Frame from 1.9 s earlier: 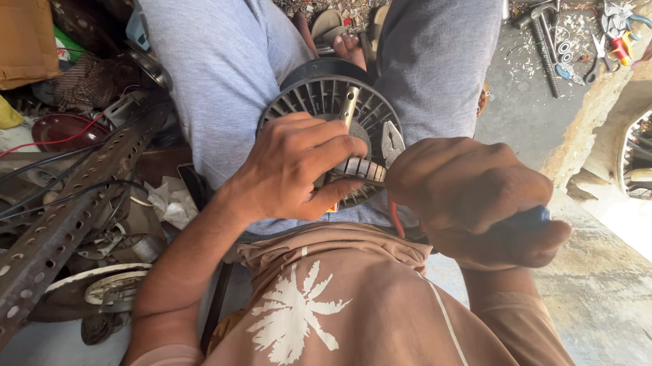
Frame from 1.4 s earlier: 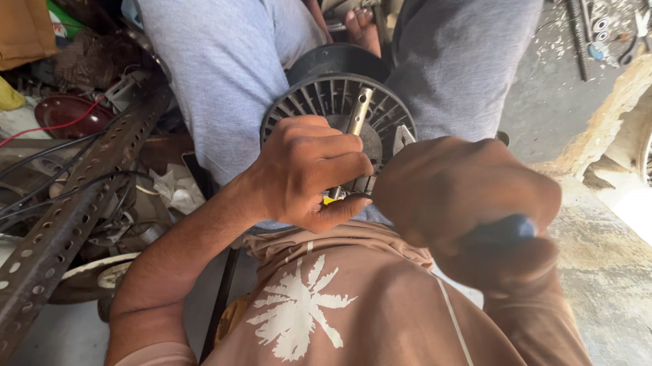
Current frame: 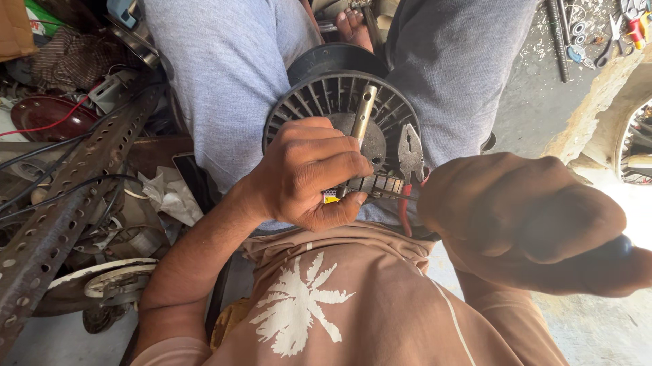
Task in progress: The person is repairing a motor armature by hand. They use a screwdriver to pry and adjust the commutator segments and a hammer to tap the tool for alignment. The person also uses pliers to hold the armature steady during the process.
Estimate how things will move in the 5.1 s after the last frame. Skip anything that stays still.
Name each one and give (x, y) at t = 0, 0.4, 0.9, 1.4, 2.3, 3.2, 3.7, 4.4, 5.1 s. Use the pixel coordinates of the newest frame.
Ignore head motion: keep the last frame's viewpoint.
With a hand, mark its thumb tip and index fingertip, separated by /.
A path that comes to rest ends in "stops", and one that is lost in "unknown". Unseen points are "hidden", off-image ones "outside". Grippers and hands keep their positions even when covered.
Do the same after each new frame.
blue-handled screwdriver: (596, 250) (480, 248) (511, 214) (428, 202) (558, 268) (500, 236) (444, 223) (408, 194) (326, 308)
red-handled pliers: (412, 173) (412, 173) (412, 173) (412, 173) (412, 173) (412, 173) (437, 175) (508, 288) (513, 258)
left hand: (363, 194)/(362, 172) (365, 193)/(360, 173) (363, 191)/(357, 170) (357, 192)/(361, 170) (358, 190)/(355, 167) (499, 275)/(502, 235) (437, 256)/(465, 222) (406, 221)/(419, 212) (329, 329)/(357, 283)
right hand: outside/(538, 257) (554, 266)/(441, 253) (510, 239)/(460, 224) (646, 228)/(534, 231) (650, 305)/(498, 279) (515, 289)/(528, 173) (438, 233)/(446, 171) (511, 353)/outside (510, 300)/(583, 253)

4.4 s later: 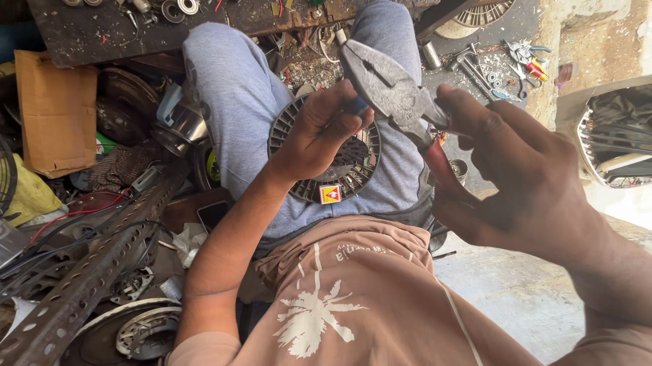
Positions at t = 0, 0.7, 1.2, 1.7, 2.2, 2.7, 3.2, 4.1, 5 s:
blue-handled screwdriver: (354, 106) (321, 193) (343, 194) (344, 192) (344, 193) (350, 193) (351, 188) (354, 196) (344, 192)
red-handled pliers: (416, 120) (445, 152) (453, 164) (428, 166) (430, 165) (427, 209) (397, 283) (408, 265) (392, 267)
left hand: (358, 121)/(368, 124) (323, 197)/(341, 181) (352, 246)/(355, 221) (353, 229)/(353, 218) (353, 242)/(355, 218) (356, 246)/(365, 217) (360, 223)/(365, 201) (367, 233)/(368, 212) (349, 231)/(354, 213)
right hand: (433, 157)/(448, 86) (453, 174)/(465, 110) (444, 203)/(457, 147) (426, 202)/(437, 147) (427, 204)/(438, 146) (427, 227)/(441, 175) (389, 269)/(408, 251) (388, 269)/(416, 233) (388, 267)/(404, 236)

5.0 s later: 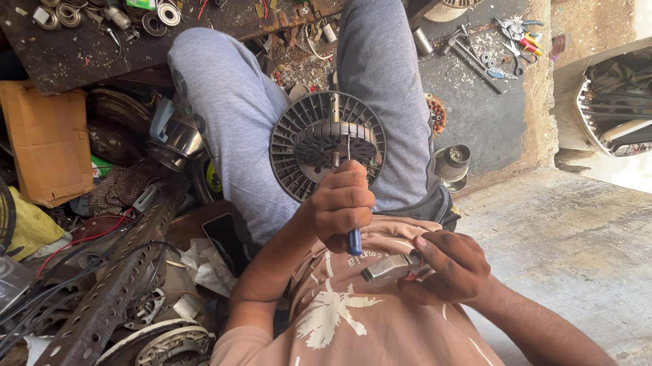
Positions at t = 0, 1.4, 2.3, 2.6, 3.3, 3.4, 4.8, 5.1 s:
blue-handled screwdriver: (352, 199) (377, 96) (394, 93) (400, 108) (392, 89) (391, 90) (377, 95) (383, 91)
red-handled pliers: (407, 266) (433, 136) (417, 111) (441, 112) (481, 71) (465, 76) (460, 78) (482, 82)
left hand: (363, 239)/(365, 219) (379, 116)/(386, 108) (393, 106)/(408, 88) (396, 121)/(408, 98) (387, 107)/(404, 95) (386, 106)/(402, 93) (385, 115)/(388, 101) (384, 113)/(388, 92)
right hand: (404, 268)/(419, 236) (424, 183)/(426, 127) (413, 155)/(411, 97) (431, 161)/(438, 98) (514, 151)/(499, 38) (512, 149)/(488, 40) (497, 133)/(486, 48) (495, 146)/(492, 57)

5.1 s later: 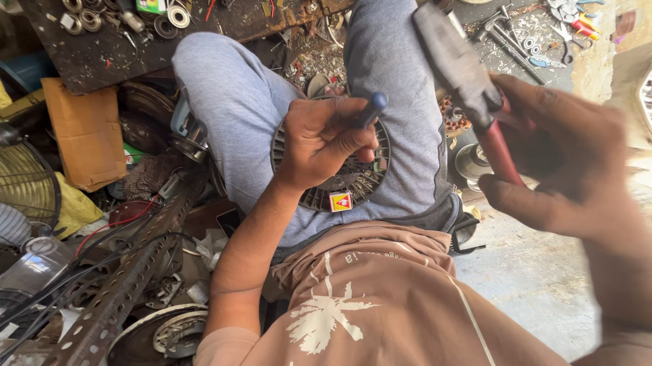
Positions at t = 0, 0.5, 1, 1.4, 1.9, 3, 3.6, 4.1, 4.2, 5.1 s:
blue-handled screwdriver: (368, 112) (329, 106) (370, 112) (344, 124) (325, 133) (340, 97) (334, 192) (344, 204) (353, 206) (342, 213)
red-handled pliers: (481, 105) (392, 170) (397, 174) (397, 174) (397, 174) (397, 174) (397, 174) (397, 174) (397, 174) (409, 176)
motor armature with shaft: (339, 99) (339, 99) (339, 99) (332, 157) (315, 156) (325, 156) (324, 156) (332, 157) (331, 157) (343, 174)
left hand: (368, 135)/(374, 113) (337, 134)/(349, 123) (365, 150)/(355, 118) (336, 169)/(328, 146) (317, 162)/(295, 138) (319, 162)/(300, 154) (323, 163)/(290, 136) (329, 163)/(297, 137) (329, 162)/(297, 138) (331, 193)/(305, 185)
right hand: (486, 179)/(491, 80) (398, 207)/(409, 157) (368, 133)/(365, 124) (362, 164)/(359, 159) (331, 171)/(351, 148) (358, 142)/(383, 126) (377, 213)/(382, 208) (393, 218)/(397, 214) (393, 235)/(397, 229) (410, 220)/(411, 192)

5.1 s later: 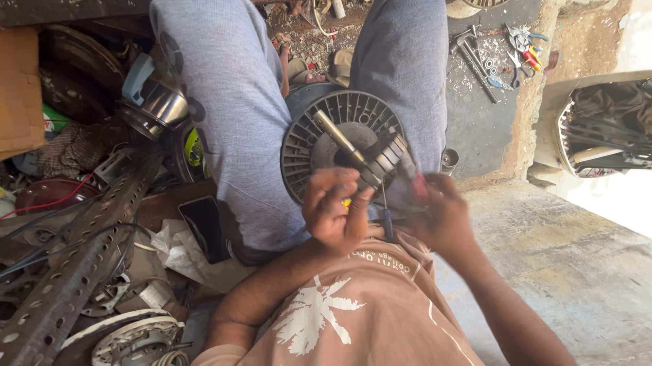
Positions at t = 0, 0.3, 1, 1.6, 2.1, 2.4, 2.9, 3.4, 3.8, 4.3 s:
red-handled pliers: (413, 175) (434, 195) (395, 221) (387, 209) (395, 205) (394, 200) (389, 201) stops
motor armature with shaft: (369, 168) (351, 155) (357, 148) (357, 148) (357, 148) (357, 148) (352, 147) (356, 150) stops
left hand: (366, 187)/(348, 176) (343, 185)/(323, 167) (395, 274)/(396, 251) (399, 271)/(389, 260) (402, 263)/(391, 248) (402, 261)/(386, 242) (342, 174)/(329, 137) (343, 173)/(333, 144) (340, 168)/(338, 150) (338, 168)/(335, 152)
right hand: (411, 218)/(416, 191) (459, 243)/(429, 220) (432, 267)/(404, 259) (451, 257)/(393, 239) (459, 244)/(401, 223) (466, 239)/(413, 228) (460, 234)/(427, 231) (457, 233)/(444, 234) (446, 227)/(386, 235) (443, 226)/(384, 237)

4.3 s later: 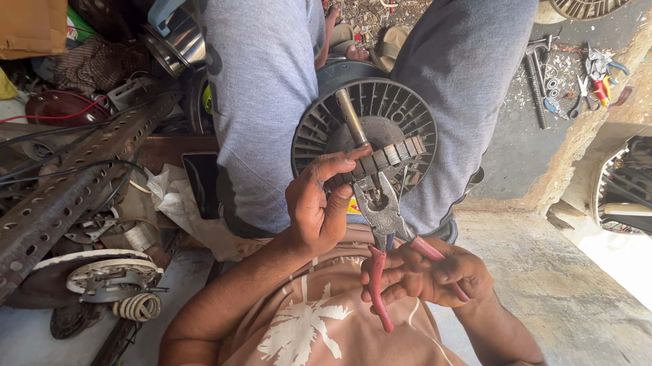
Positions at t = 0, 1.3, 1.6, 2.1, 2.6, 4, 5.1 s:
blue-handled screwdriver: (392, 232) (392, 232) (392, 232) (392, 232) (392, 232) (376, 242) (381, 230)
red-handled pliers: (390, 230) (389, 216) (385, 209) (386, 233) (429, 217) (400, 214) (419, 212)
motor armature with shaft: (371, 161) (374, 167) (376, 173) (376, 174) (373, 161) (368, 159) (366, 160)
left hand: (347, 183)/(348, 164) (349, 180)/(347, 162) (349, 175)/(348, 161) (345, 175)/(342, 159) (366, 184)/(336, 154) (382, 194)/(368, 155) (368, 186)/(345, 169)
right hand: (443, 275)/(375, 262) (436, 282)/(363, 252) (436, 284)/(364, 248) (423, 292)/(369, 259) (439, 260)/(426, 220) (367, 244)/(381, 217) (405, 231)/(421, 208)

